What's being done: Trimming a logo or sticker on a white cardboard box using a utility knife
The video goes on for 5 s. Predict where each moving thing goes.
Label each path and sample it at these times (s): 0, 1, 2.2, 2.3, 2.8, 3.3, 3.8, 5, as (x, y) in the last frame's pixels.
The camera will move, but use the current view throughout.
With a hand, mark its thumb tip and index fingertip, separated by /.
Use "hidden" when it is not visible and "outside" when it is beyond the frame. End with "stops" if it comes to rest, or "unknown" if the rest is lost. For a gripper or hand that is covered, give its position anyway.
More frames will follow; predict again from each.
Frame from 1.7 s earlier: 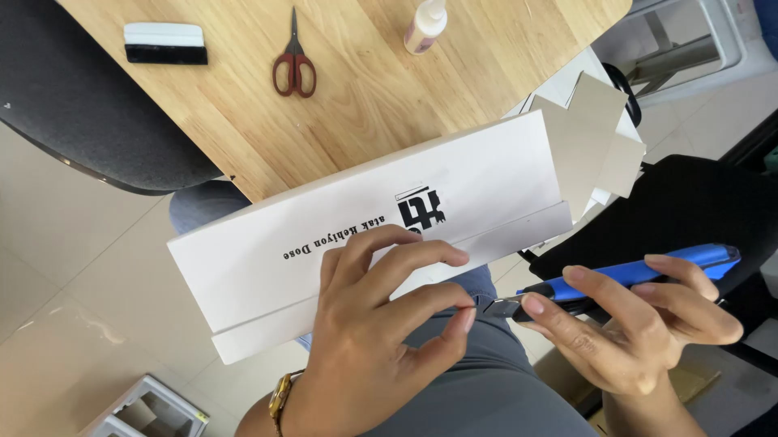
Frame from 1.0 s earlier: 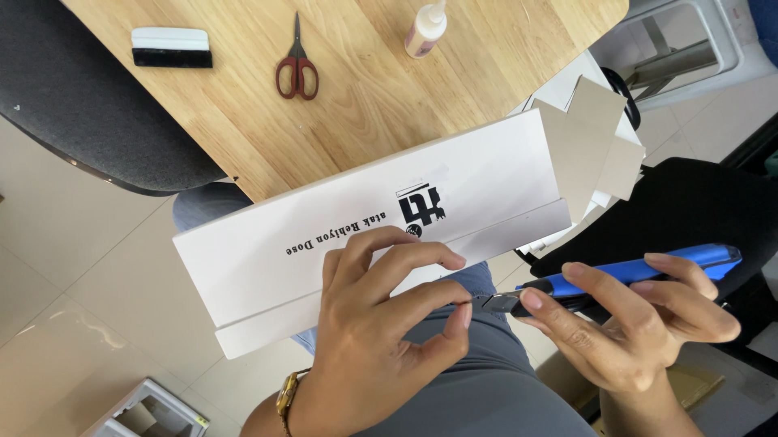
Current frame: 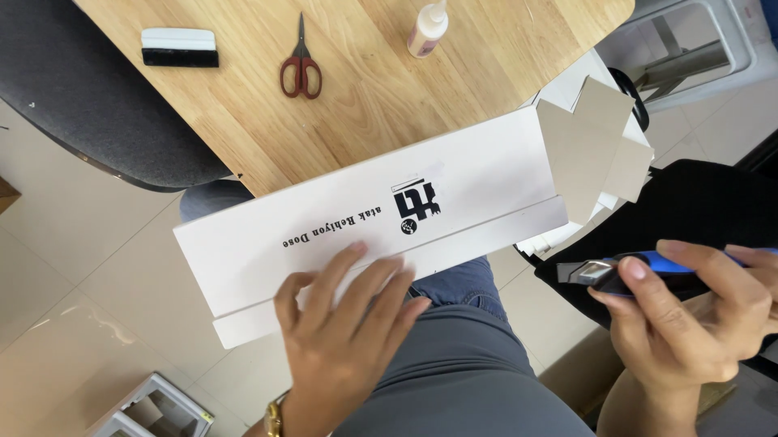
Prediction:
blue and black utility knife: (669, 269) (727, 281) (579, 196) (560, 187) (519, 185) (522, 195) (525, 198) (516, 203)
white cardboard box with black logo: (372, 226) (359, 234) (359, 234) (359, 234) (334, 233) stops
left hand: (430, 293)/(408, 278) (548, 286)/(587, 262) unknown
right hand: (599, 292)/(625, 262) (681, 293)/(719, 264) (527, 221)/(531, 183) (514, 217)/(515, 177) (485, 223)/(485, 187) (489, 232)/(493, 199) (490, 233)/(497, 200) (479, 235)/(491, 199)

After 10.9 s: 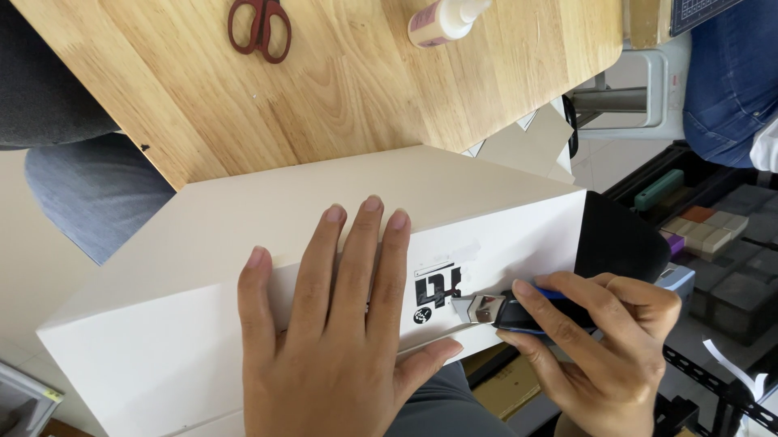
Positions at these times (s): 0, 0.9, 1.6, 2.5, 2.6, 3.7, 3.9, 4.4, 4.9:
blue and black utility knife: (562, 311) (565, 318) (582, 323) (619, 331) (626, 329) stops
white cardboard box with black logo: (326, 297) (332, 299) (367, 300) (418, 317) (423, 310) (435, 298) (444, 303) (435, 298) (435, 295)
left hand: (474, 338)/(395, 214) (475, 333)/(394, 217) (493, 338)/(411, 215) (517, 358)/(458, 275) (518, 326)/(475, 295) (472, 276)/(457, 285) (481, 285)/(477, 284) (476, 296)/(473, 296) (468, 287)/(472, 294)
right hand: (505, 328)/(522, 284) (509, 337)/(522, 291) (512, 327)/(533, 292) (562, 329)/(592, 295) (575, 322)/(603, 294) (587, 322)/(610, 297) stops

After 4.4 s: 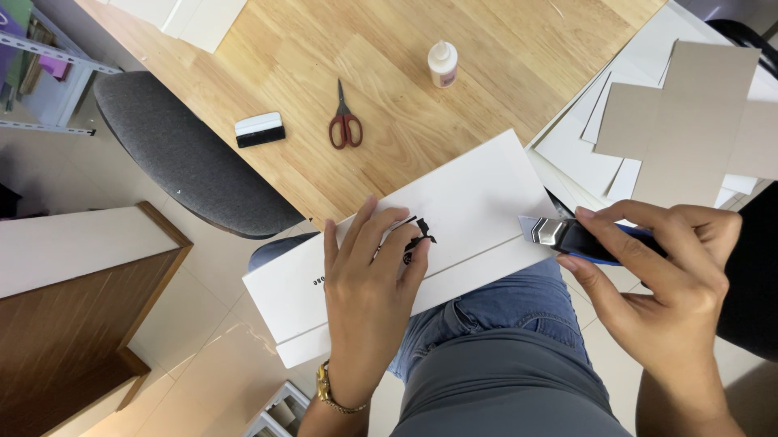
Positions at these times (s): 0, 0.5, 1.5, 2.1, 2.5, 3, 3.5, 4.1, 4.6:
blue and black utility knife: (614, 243) (616, 242) (592, 248) (622, 254) (616, 244) (597, 241) (563, 238) (527, 223) (516, 230)
white cardboard box with black logo: (399, 249) (400, 247) (402, 248) (390, 241) (393, 242) (392, 240) (388, 241) (365, 253) (343, 254)
left hand: (422, 241)/(417, 240) (419, 237)/(416, 239) (146, 345)/(104, 334) (426, 236)/(411, 225) (418, 228)/(414, 229) (421, 233)/(412, 223) (397, 230)/(404, 230) (366, 230)/(361, 188) (350, 227)/(353, 191)
right hand: (561, 251)/(580, 220) (564, 249)/(584, 218) (544, 256)/(563, 227) (570, 257)/(596, 227) (563, 249)/(586, 220) (548, 249)/(568, 222) (517, 255)/(527, 219) (487, 252)/(481, 218) (485, 254)/(480, 219)

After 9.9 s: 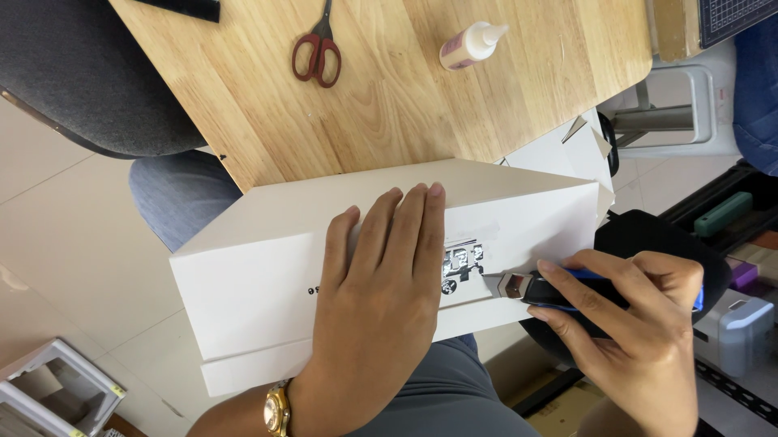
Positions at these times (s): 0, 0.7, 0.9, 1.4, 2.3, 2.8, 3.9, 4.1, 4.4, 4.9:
left hand: (422, 238)/(431, 189) (423, 240)/(433, 189) (423, 239)/(433, 191) (421, 238)/(433, 191) (430, 237)/(434, 189) (424, 238)/(437, 191) (432, 233)/(440, 189) (439, 231)/(440, 189) (432, 236)/(441, 194) (438, 236)/(454, 197)
right hand: (533, 304)/(546, 263) (533, 301)/(545, 265) (532, 299)/(545, 265) (530, 299)/(546, 268) (528, 297)/(546, 270) (528, 295)/(546, 271) (528, 294)/(548, 268) (525, 295)/(546, 267) (523, 290)/(545, 262) (540, 307)/(564, 277)

